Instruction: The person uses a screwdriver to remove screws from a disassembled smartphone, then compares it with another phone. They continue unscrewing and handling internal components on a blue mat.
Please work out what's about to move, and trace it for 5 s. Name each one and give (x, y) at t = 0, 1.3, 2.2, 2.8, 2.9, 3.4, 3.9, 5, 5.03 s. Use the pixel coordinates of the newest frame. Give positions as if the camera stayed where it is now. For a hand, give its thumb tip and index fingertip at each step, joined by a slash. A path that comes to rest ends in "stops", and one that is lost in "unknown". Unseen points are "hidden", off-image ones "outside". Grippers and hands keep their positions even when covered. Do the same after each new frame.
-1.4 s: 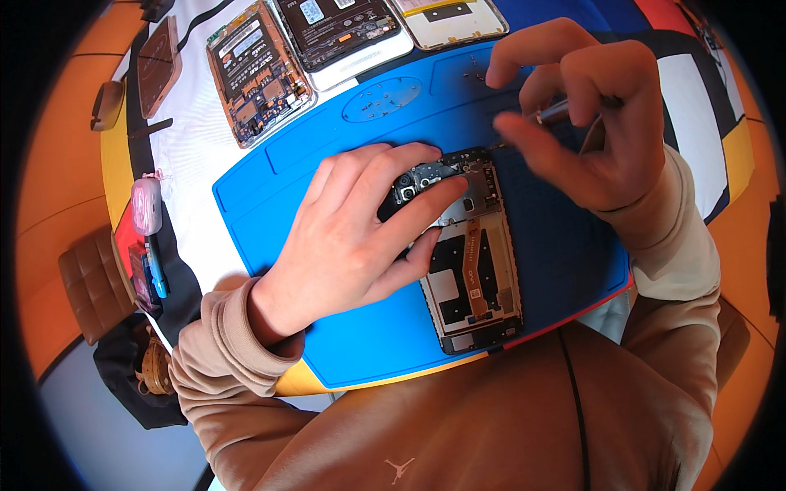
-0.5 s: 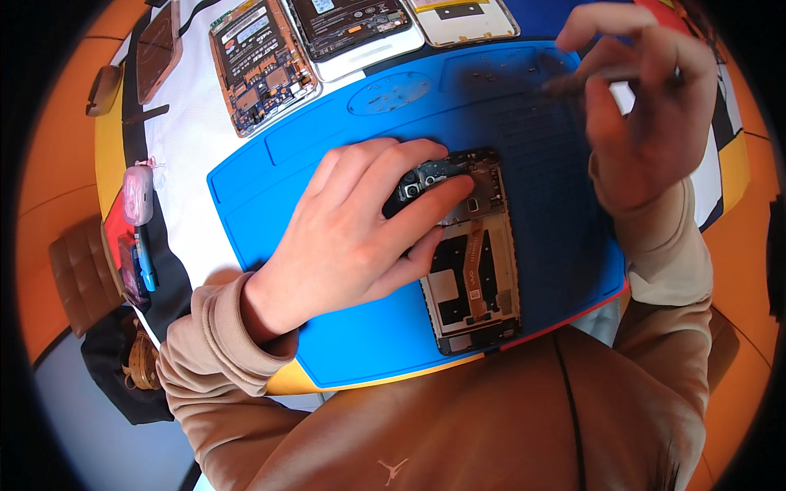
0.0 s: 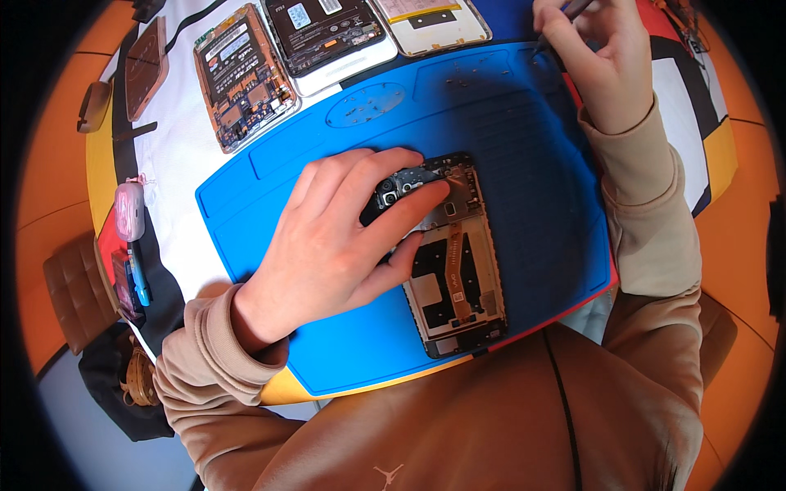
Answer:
silver precision screwdriver: (565, 17) (564, 104) (547, 172) (546, 170) (545, 172) (538, 177) (538, 162) (526, 154) (525, 154)
opened black smartphone with orange flex cable: (450, 258) (455, 269) (458, 275) stops
left hand: (389, 238)/(434, 194) (401, 253)/(453, 215) (413, 253)/(459, 226) (416, 255)/(462, 225) (416, 256)/(463, 225) (416, 254)/(463, 227) (409, 260)/(455, 226) stops
right hand: (543, 8)/outside (484, 102)/(555, 29) (471, 162)/(554, 144) (479, 151)/(555, 132) (480, 152)/(560, 138) (483, 154)/(551, 143) (524, 162)/(576, 158) (476, 172)/(510, 140) (474, 174)/(506, 141)

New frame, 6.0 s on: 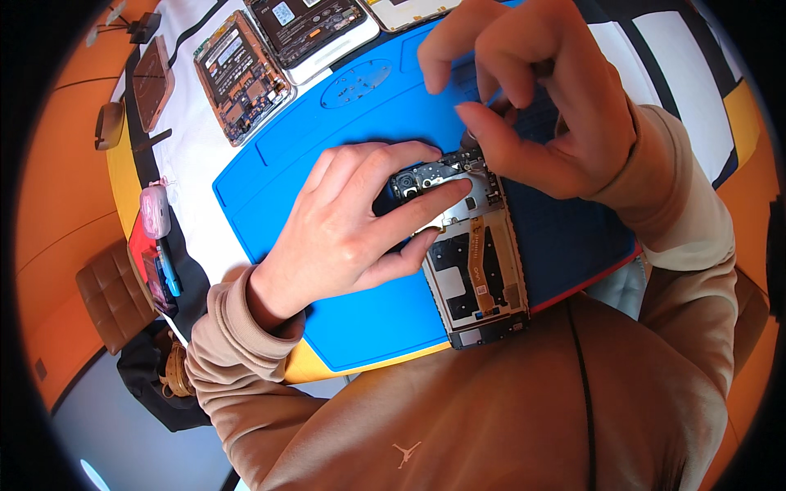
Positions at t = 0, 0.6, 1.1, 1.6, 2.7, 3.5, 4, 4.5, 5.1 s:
silver precision screwdriver: (504, 108) (501, 113) (499, 128) (506, 107) hidden (502, 133) (500, 133) (499, 134) (503, 121)
right hand: (477, 115)/(479, 90) (472, 133)/(466, 98) (470, 139)/(488, 111) (459, 127)/(502, 99) (470, 159)/(503, 156) (461, 179)/(470, 145) (462, 170)/(479, 134) (464, 161)/(464, 132) (498, 146)/(498, 117)

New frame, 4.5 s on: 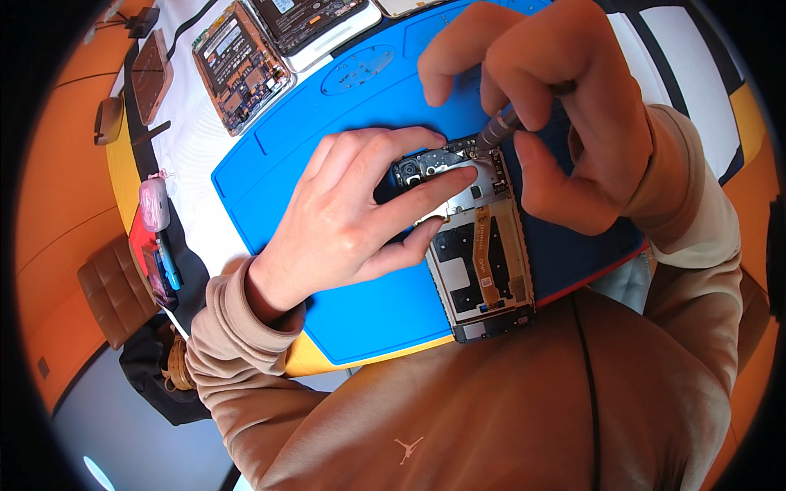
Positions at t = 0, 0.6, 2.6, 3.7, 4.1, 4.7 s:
silver precision screwdriver: (507, 120) (511, 107) (514, 81) (538, 94) (531, 122) outside
right hand: (470, 149)/(471, 117) (506, 133)/(507, 101) (506, 103)/(500, 34) (469, 142)/(455, 117) (489, 158)/(467, 143) (506, 6)/(499, 1)

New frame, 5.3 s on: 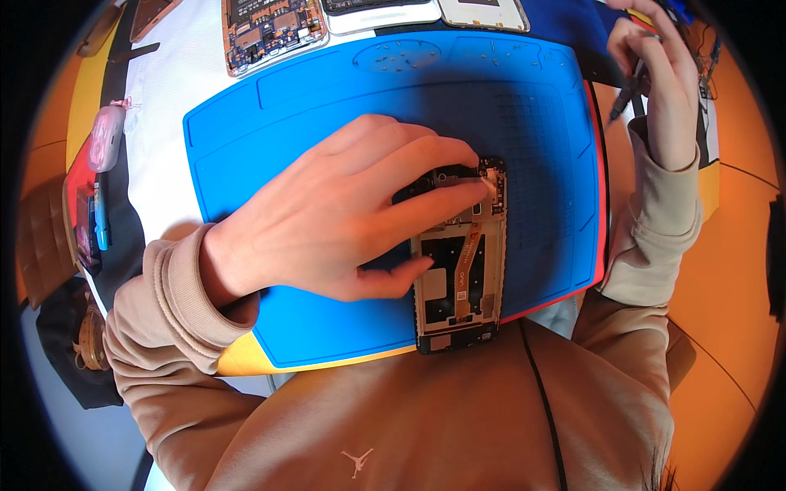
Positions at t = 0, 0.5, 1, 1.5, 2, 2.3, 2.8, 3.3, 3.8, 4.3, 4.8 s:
silver precision screwdriver: (629, 88) (580, 138) (593, 120) (573, 168) (549, 178) (536, 183) (544, 164) (555, 179) (555, 181) (558, 178) (562, 167)
opened black smartphone with orange flex cable: (459, 254) (450, 254) (447, 237) (447, 238) (448, 238) (449, 238) (447, 238) (448, 238) (448, 237) (448, 237) hidden
left hand: (403, 250)/(474, 198) (396, 248)/(454, 224) (395, 225)/(439, 202) (390, 221)/(436, 201) stops
right hand: (627, 25)/(611, 4) (625, 104)/(605, 58) (617, 97)/(596, 51) (541, 136)/(523, 102) (539, 177)/(533, 163) (513, 165)/(510, 147) (492, 177)/(502, 147) (510, 203)/(530, 158) (514, 199)/(540, 155) (518, 199)/(547, 151) (521, 188)/(551, 143)

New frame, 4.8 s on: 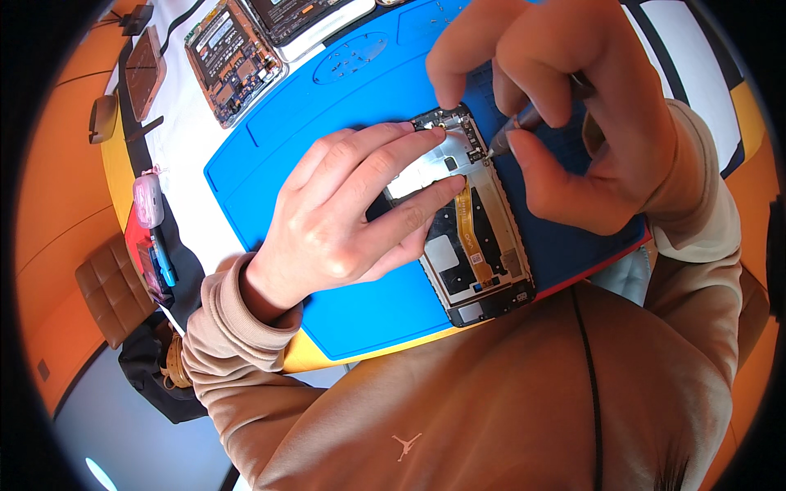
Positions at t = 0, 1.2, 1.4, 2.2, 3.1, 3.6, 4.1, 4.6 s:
silver precision screwdriver: (528, 117) (529, 89) (497, 140) (479, 186) (487, 144) (501, 159) (473, 159) (480, 146)
right hand: (491, 154)/(499, 94) (467, 59)/(453, 43) (456, 209)/(436, 172) (446, 230)/(440, 208) (442, 168)/(416, 156) (444, 181)/(429, 177) (430, 183)/(426, 169) (436, 173)/(430, 149)

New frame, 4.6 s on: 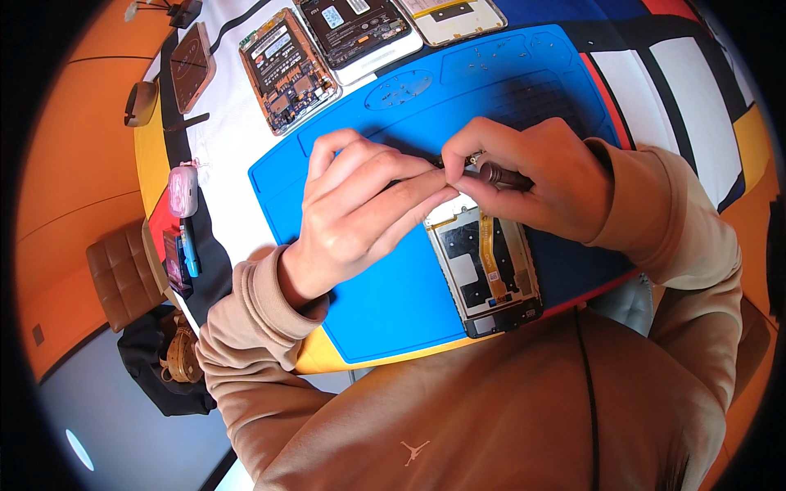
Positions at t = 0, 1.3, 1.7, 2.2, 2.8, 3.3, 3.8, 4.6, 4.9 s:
silver precision screwdriver: (501, 177) (520, 187) (519, 184) hidden hidden (603, 42) (604, 100) (493, 136) (485, 154)
left hand: (434, 198)/(439, 176) (400, 168)/(421, 151) (399, 169)/(427, 149) (401, 167)/(428, 149) (407, 169)/(422, 154) (401, 171)/(422, 155) (403, 154)/(426, 144) (420, 152)/(431, 149) (414, 155)/(427, 150)
right hand: (462, 197)/(460, 176) (495, 180)/(466, 169) (505, 176)/(462, 163) (507, 177)/(467, 165) (483, 186)/(465, 175) (570, 38)/(565, 35) (607, 12)/outside (449, 88)/(466, 57) (447, 117)/(465, 88)

